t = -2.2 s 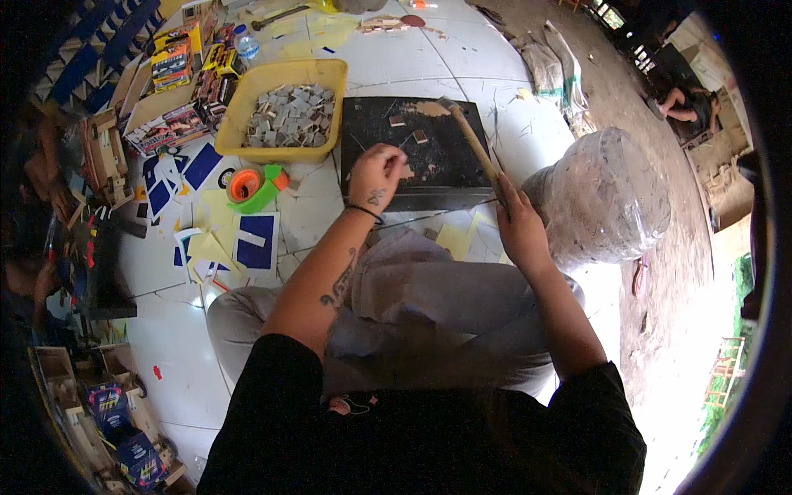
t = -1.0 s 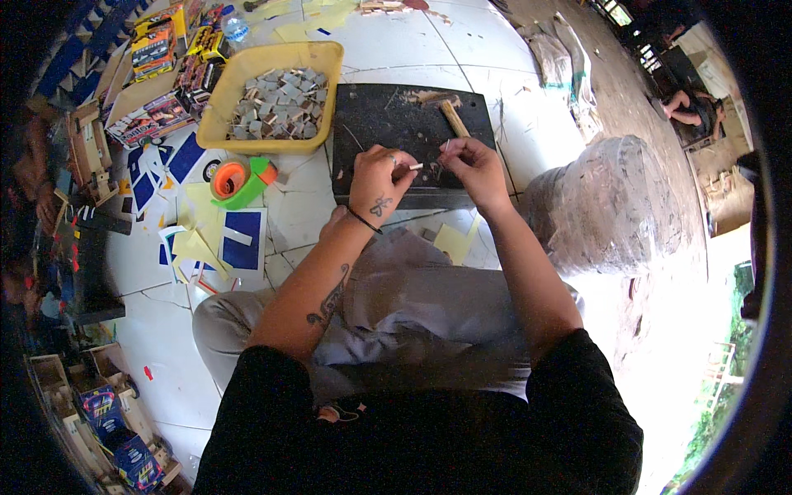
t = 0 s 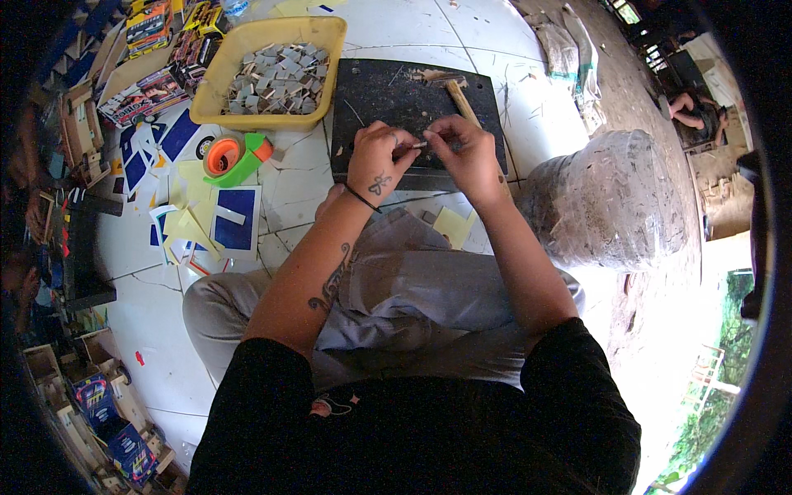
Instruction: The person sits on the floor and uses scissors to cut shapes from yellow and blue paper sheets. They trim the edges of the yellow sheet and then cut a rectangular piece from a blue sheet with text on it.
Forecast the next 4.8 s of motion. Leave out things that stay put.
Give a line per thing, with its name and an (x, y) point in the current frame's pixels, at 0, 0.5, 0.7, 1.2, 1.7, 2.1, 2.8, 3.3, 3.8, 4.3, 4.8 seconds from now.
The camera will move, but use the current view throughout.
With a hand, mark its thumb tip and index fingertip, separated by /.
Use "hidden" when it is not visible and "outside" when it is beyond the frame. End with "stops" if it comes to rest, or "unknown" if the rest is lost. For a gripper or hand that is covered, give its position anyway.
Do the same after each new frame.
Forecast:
wooden-handled hammer: (471, 120) (479, 134) (484, 138) (491, 184) (493, 181) (501, 140) (488, 155) (488, 155) (488, 155) (480, 149) (484, 156)
small square wooden piece: (420, 145) (411, 145) (412, 144) hidden hidden hidden hidden hidden (430, 254) hidden hidden
left hand: (415, 150)/(412, 146) (422, 143)/(418, 143) (422, 144)/(419, 143) (421, 143)/(417, 143) (419, 141)/(414, 140) (420, 142)/(417, 140) (424, 261)/(424, 258) (438, 260)/(437, 258) (427, 257)/(426, 257) (418, 153)/(417, 148) (414, 136)/(406, 134)
right hand: (430, 135)/(435, 132) (477, 164)/(487, 136) (499, 189)/(511, 162) (536, 274)/(541, 241) (535, 275)/(539, 241) (520, 224)/(528, 190) (439, 222)/(438, 221) (464, 236)/(459, 235) (471, 239)/(457, 247) (483, 195)/(511, 167) (513, 245)/(512, 218)

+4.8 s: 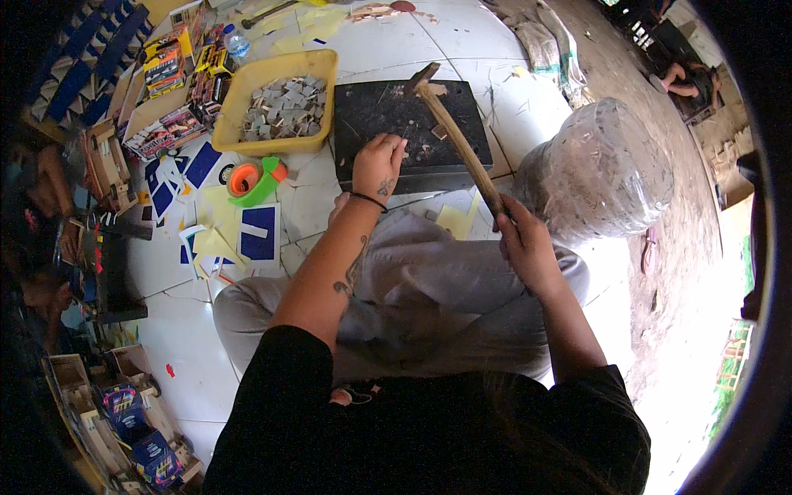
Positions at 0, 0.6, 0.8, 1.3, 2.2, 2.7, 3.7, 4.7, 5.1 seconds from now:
wooden-handled hammer: (463, 148) (460, 170) (461, 161) (472, 139) (453, 133) stops
small square wooden piece: (438, 131) (438, 131) (438, 131) (438, 131) (392, 145) (364, 155) (398, 152) stops
left hand: (404, 142)/(397, 142) (403, 146)/(397, 147) (402, 141)/(397, 144) (401, 142)/(396, 143) (431, 136)/(425, 127) (369, 162)/(363, 151) (399, 157)/(400, 148) (396, 161)/(391, 154) (393, 159)/(389, 153)
right hand: (501, 222)/(497, 199) (505, 258)/(509, 229) (506, 251)/(507, 222) (508, 216)/(508, 191) (437, 106)/(434, 92) (393, 101)/(392, 93) (422, 138)/(426, 137) (405, 147)/(408, 145) (403, 148)/(406, 145)

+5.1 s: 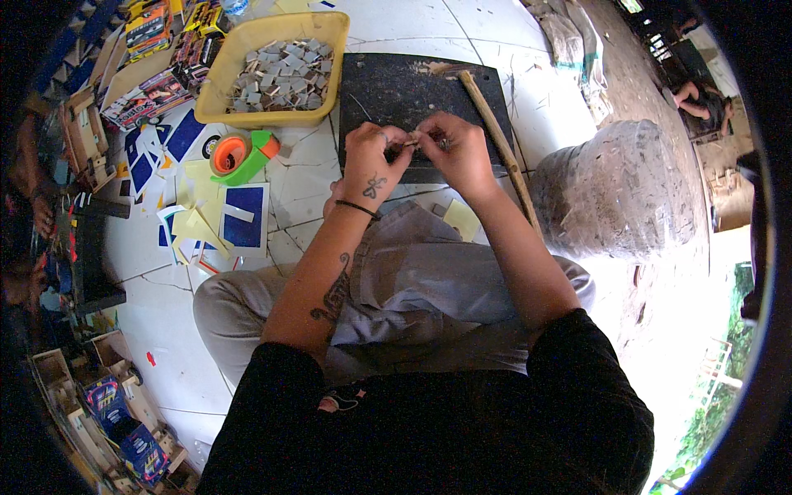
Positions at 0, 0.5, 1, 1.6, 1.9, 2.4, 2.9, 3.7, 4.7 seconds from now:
wooden-handled hammer: (501, 141) (497, 133) (497, 179) (483, 194) (491, 183) (494, 178) (487, 136) (470, 153) (470, 153)
small square wooden piece: (412, 139) (418, 142) (417, 142) (417, 142) (417, 141) (417, 142) (392, 118) hidden hidden
left hand: (406, 147)/(403, 139) (416, 138)/(412, 137) (416, 134)/(409, 136) (414, 135)/(407, 136) (414, 135)/(407, 135) (413, 136)/(409, 135) (387, 109)/(380, 98) (214, 321)/(200, 297) (280, 399)/(258, 386)
right hand: (422, 136)/(425, 133) (505, 188)/(517, 145) (522, 268)/(529, 224) (525, 268)/(526, 225) (526, 264)/(532, 218) (526, 262)/(530, 219) (503, 197)/(507, 158) (518, 183)/(545, 151) (363, 249)/(390, 207)

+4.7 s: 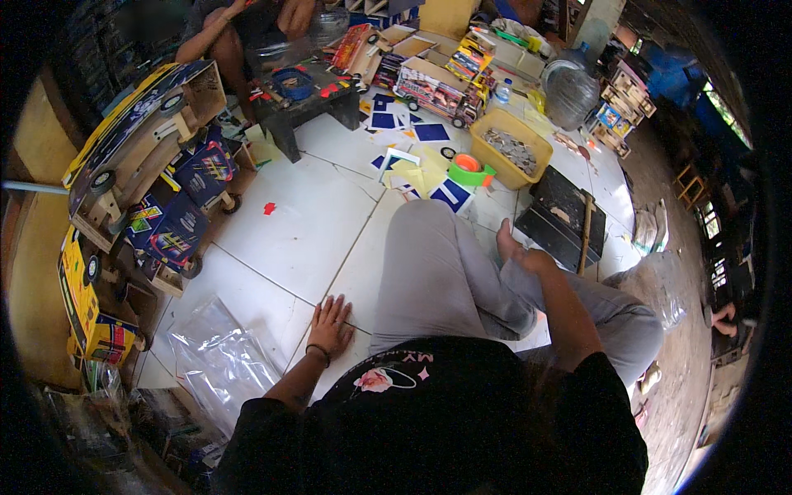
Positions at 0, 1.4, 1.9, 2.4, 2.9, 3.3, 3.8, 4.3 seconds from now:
black-handled scissors: hidden hidden hidden hidden hidden (274, 154) (386, 156) (505, 94)
left hand: (351, 329)/(349, 303) (301, 313)/(281, 295) (239, 291)/(222, 280) (256, 318)/(248, 319) (258, 325)/(243, 319) (240, 297)/(225, 285) (232, 294)/(224, 281) (356, 316)/(327, 285)
right hand: (513, 256)/(531, 249) (465, 191)/(475, 181) (283, 164)/(279, 157) (248, 139)/(250, 132) (246, 140)/(249, 132) (268, 158)/(274, 150) (383, 166)/(377, 161) (499, 98)/(495, 88)

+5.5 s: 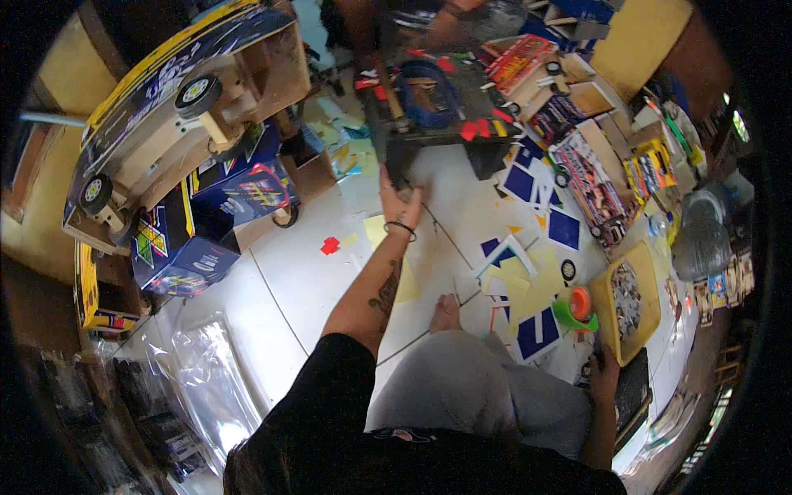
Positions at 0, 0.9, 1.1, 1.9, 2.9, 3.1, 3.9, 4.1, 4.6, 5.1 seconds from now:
black-handled scissors: hidden hidden hidden hidden (583, 355) (584, 362) (602, 363) (605, 363) (614, 364) (615, 364)
yellow sheet with white border: hidden hidden hidden hidden hidden hidden hidden hidden (482, 278) (561, 273)
teal sheet with text: hidden (360, 148) (366, 163) (375, 173) (365, 188) (346, 179) (353, 184) stops
left hand: (418, 185)/(382, 165) (384, 177)/(373, 156) (398, 203)/(383, 180) (368, 182)/(366, 185) (385, 254)/(382, 227) (355, 203)/(347, 185) (517, 302)/(533, 256) (508, 304)/(520, 249) (484, 267)/(477, 230) (537, 269)/(557, 272)
right hand: (594, 359)/(601, 345) (594, 359)/(598, 345) (596, 362)/(600, 349) (595, 363)/(598, 348) (583, 367)/(585, 354) (583, 373)/(587, 358) (599, 373)/(605, 358) (603, 374)/(608, 360) (610, 375)/(617, 360) (612, 371)/(619, 358)

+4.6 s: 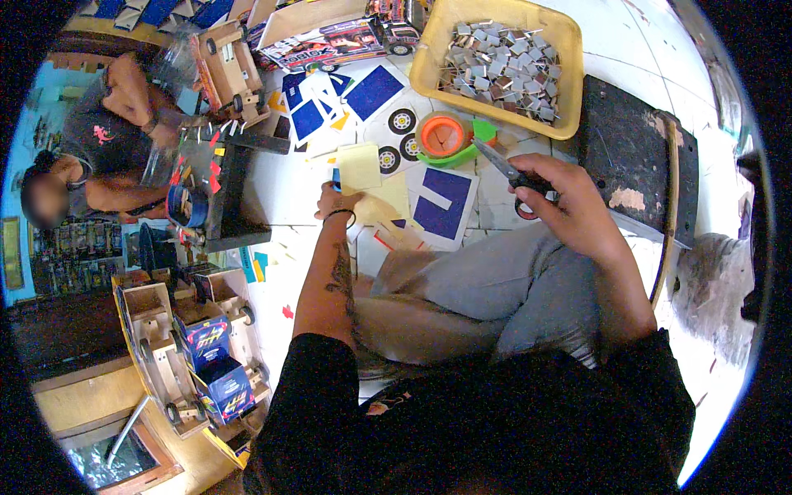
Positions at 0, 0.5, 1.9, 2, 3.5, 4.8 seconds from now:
black-handled scissors: (516, 177) (521, 171) (605, 304) (607, 302) (550, 327) (424, 144)
yellow sheet with white border: (377, 202) (306, 209) (359, 332) (356, 331) (247, 393) (311, 156)
left hand: (364, 197)/(331, 183) (280, 241)/(282, 231) (350, 352)/(313, 335) (350, 353)/(314, 336) (279, 421)/(284, 415) (312, 178)/(314, 174)
right hand: (526, 194)/(516, 167) (526, 186)/(520, 158) (609, 308)/(618, 293) (610, 308)/(619, 292) (537, 354)/(526, 303) (398, 167)/(414, 141)

